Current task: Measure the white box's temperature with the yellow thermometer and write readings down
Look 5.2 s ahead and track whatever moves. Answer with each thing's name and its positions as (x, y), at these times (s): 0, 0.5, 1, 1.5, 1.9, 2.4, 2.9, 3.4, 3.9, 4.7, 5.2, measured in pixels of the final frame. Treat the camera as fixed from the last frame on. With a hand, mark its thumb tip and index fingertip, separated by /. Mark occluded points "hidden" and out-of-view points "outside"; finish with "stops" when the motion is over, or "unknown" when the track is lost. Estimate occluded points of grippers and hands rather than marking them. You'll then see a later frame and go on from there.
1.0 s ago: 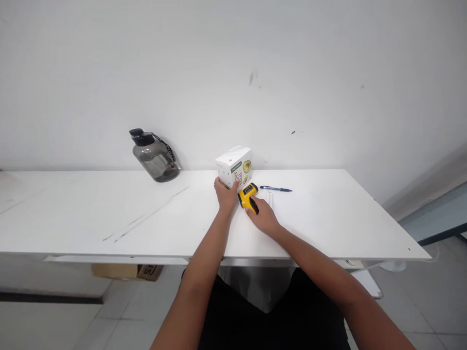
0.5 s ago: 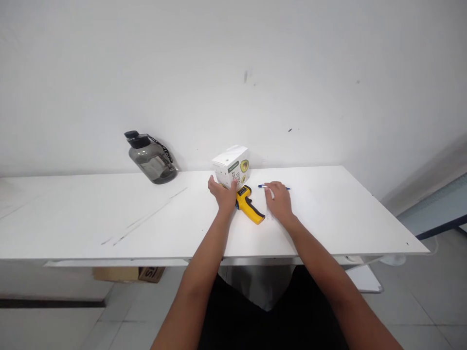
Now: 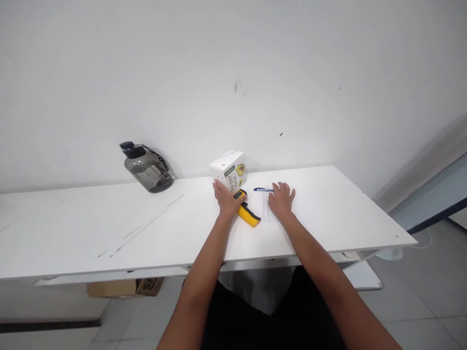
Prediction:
blue pen: (266, 190) (263, 193) (260, 198) (258, 201) (265, 192) (275, 186) (288, 200) (287, 197) stops
left hand: (245, 196)/(215, 180) (239, 192)/(217, 179) (274, 219)/(274, 207) (273, 218)/(272, 206) (278, 217)/(277, 215) (280, 219)/(277, 217) (291, 230)/(285, 223) (298, 236)/(291, 213) stops
right hand: (273, 193)/(272, 185) (272, 197)/(268, 193) (271, 193)/(269, 198) (267, 203)/(266, 203) (274, 195)/(273, 196) (279, 194)/(280, 191) (271, 196)/(268, 200) (271, 201)/(270, 203) stops

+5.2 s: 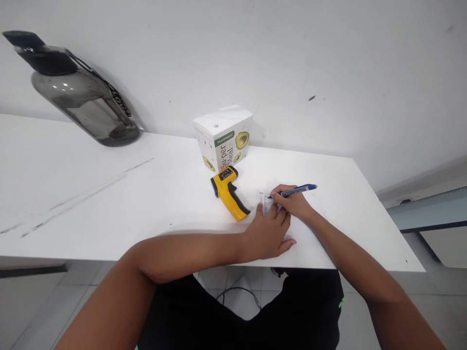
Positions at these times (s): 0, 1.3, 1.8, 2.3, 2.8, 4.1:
blue pen: (294, 191) (296, 190) (295, 190) (296, 188) (290, 191) (264, 177)
left hand: (295, 242)/(290, 214) (295, 241)/(290, 212) (295, 241)/(290, 212) (295, 241)/(290, 214) (295, 242)/(290, 216) (219, 155)/(189, 137)
right hand: (272, 194)/(273, 199) (273, 192)/(274, 197) (273, 193)/(274, 197) (274, 193)/(276, 197) (283, 180)/(283, 174) (282, 180)/(277, 176)

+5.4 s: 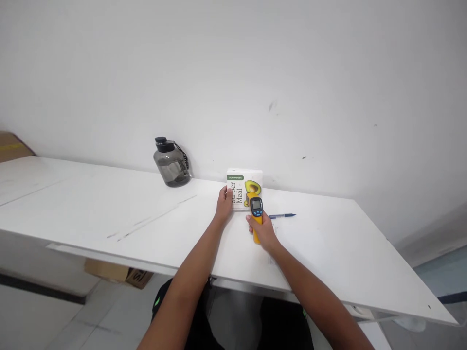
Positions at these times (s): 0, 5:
left hand: (230, 188)/(231, 187) (249, 196)/(231, 178)

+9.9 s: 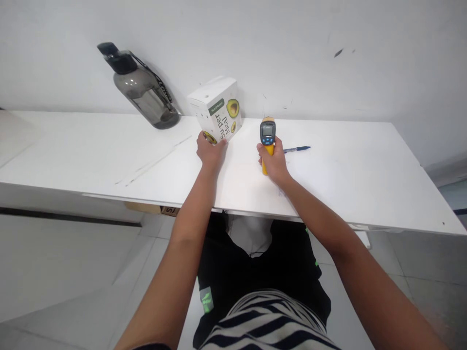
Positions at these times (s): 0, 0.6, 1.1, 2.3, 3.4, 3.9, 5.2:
yellow infrared thermometer: (268, 141) (244, 150) (242, 154) (240, 150) stops
blue pen: (296, 150) (296, 150) (296, 150) (297, 146) (310, 153) stops
left hand: (225, 141)/(206, 131) (221, 140)/(202, 133) (222, 141)/(199, 130) (294, 177)/(282, 161) (288, 178)/(283, 158) (288, 178)/(285, 158) (289, 178)/(283, 162)
right hand: (257, 145)/(264, 135) (249, 166)/(249, 148) (252, 150)/(250, 145) (290, 142)/(295, 140) (294, 156)/(296, 161) stops

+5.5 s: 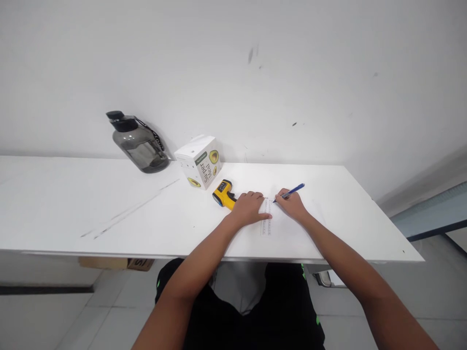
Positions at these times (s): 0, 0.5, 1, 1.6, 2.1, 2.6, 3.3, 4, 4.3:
white box with avocado print: (199, 161) (199, 161) (199, 161) (199, 161) (199, 161) (199, 161) (201, 158) (234, 168) (235, 168)
yellow infrared thermometer: (224, 194) (224, 194) (224, 194) (224, 194) (224, 194) (224, 194) (222, 196) (250, 191) (250, 193)
blue pen: (289, 193) (289, 192) (289, 193) (288, 199) (280, 185) (283, 188) stops
left hand: (272, 216)/(266, 201) (273, 216)/(265, 201) (272, 217)/(265, 201) (271, 207)/(269, 200) (248, 183)/(249, 186) (209, 171)/(190, 165) (211, 170)/(193, 173) (229, 173)/(219, 172) (226, 173)/(220, 170)
right hand: (276, 197)/(278, 201) (276, 196)/(278, 201) (276, 198)/(279, 202) (275, 193)/(274, 191) (290, 188)/(289, 183) (291, 190)/(292, 185) (229, 206)/(231, 194) (239, 195)/(243, 192) (239, 198)/(245, 193)

